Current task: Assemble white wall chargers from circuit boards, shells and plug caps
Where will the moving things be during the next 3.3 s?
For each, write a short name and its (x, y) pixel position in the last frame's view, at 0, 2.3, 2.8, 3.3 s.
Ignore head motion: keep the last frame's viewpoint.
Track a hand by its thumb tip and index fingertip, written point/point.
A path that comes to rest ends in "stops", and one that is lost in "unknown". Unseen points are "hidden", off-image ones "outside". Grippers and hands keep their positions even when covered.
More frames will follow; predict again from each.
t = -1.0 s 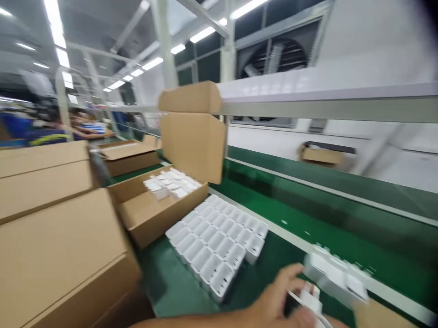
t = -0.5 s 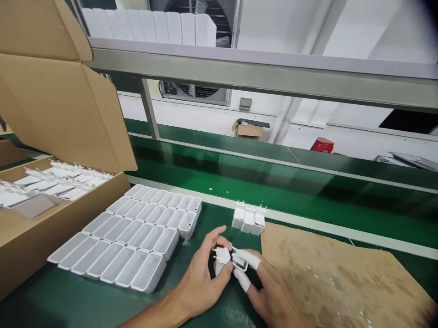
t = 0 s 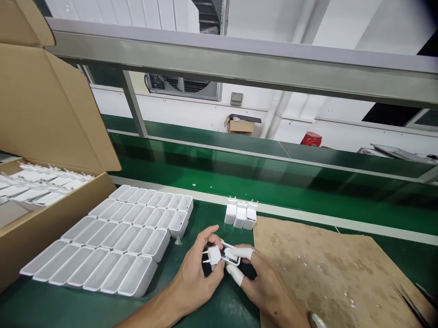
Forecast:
white wall charger with plug cap: (222, 256) (238, 267) (232, 268) (216, 213)
left hand: (220, 257)/(219, 229) (245, 283)/(246, 274) (237, 285)/(235, 278) (220, 234)/(217, 218)

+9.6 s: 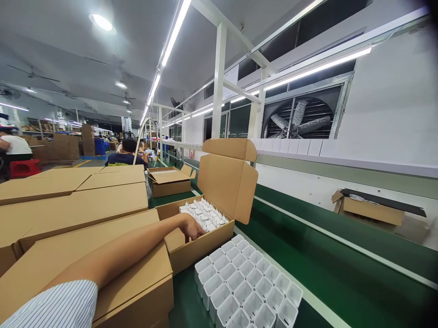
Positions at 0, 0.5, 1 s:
left hand: (206, 249)/(205, 250) (207, 241)/(204, 240) (287, 320)/(286, 307)

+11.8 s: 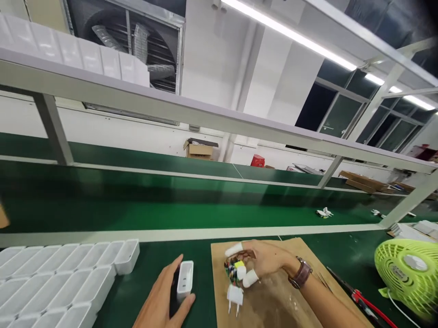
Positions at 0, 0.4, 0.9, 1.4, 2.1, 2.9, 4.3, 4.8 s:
white charger shell: (185, 281) (185, 283) (185, 284) (185, 284) (189, 291) (191, 293) (193, 294) (190, 290)
circuit board with wired plug cap: (235, 276) (221, 286) (221, 286) (214, 292) (208, 296) (208, 296) (210, 296) (210, 293)
left hand: (184, 286)/(180, 256) (184, 293)/(183, 260) (185, 295)/(184, 261) (186, 297)/(183, 259) (184, 300)/(193, 267) (185, 299)/(198, 272) (192, 300)/(201, 274) (188, 297)/(197, 270)
right hand: (243, 290)/(225, 258) (229, 288)/(228, 264) (224, 307)/(225, 265) (227, 307)/(211, 267) (219, 307)/(211, 275) (219, 308)/(212, 273) (218, 308)/(213, 275) (221, 303)/(215, 276)

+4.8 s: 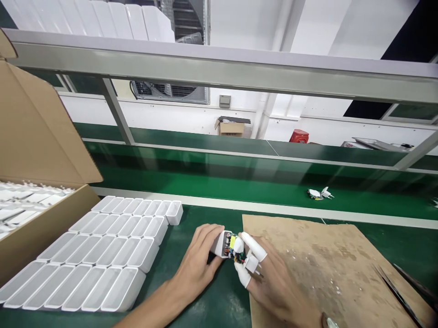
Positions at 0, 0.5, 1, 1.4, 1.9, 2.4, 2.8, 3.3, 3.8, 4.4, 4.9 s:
white charger shell: (221, 244) (221, 245) (223, 248) (223, 248) (229, 252) (224, 257) (215, 241) (218, 249) (222, 246) stops
circuit board with wired plug cap: (238, 250) (238, 251) (237, 252) (238, 253) (235, 254) (227, 241) (223, 230) (215, 239) (212, 237) (223, 230) (227, 225)
left hand: (220, 249)/(226, 230) (222, 250)/(227, 231) (223, 253)/(229, 234) (224, 254)/(229, 234) (228, 265)/(233, 239) (221, 247)/(229, 244) (215, 246)/(209, 219) (221, 251)/(215, 220) (215, 244)/(216, 226) (225, 260)/(213, 222) (230, 264)/(218, 226)
right hand: (249, 260)/(244, 237) (247, 261)/(243, 238) (247, 264)/(240, 240) (246, 263)/(240, 240) (244, 263)/(241, 234) (238, 262)/(230, 247) (228, 250)/(219, 243) (229, 256)/(216, 247) (229, 254)/(219, 240) (235, 237)/(224, 240) (230, 245)/(228, 234)

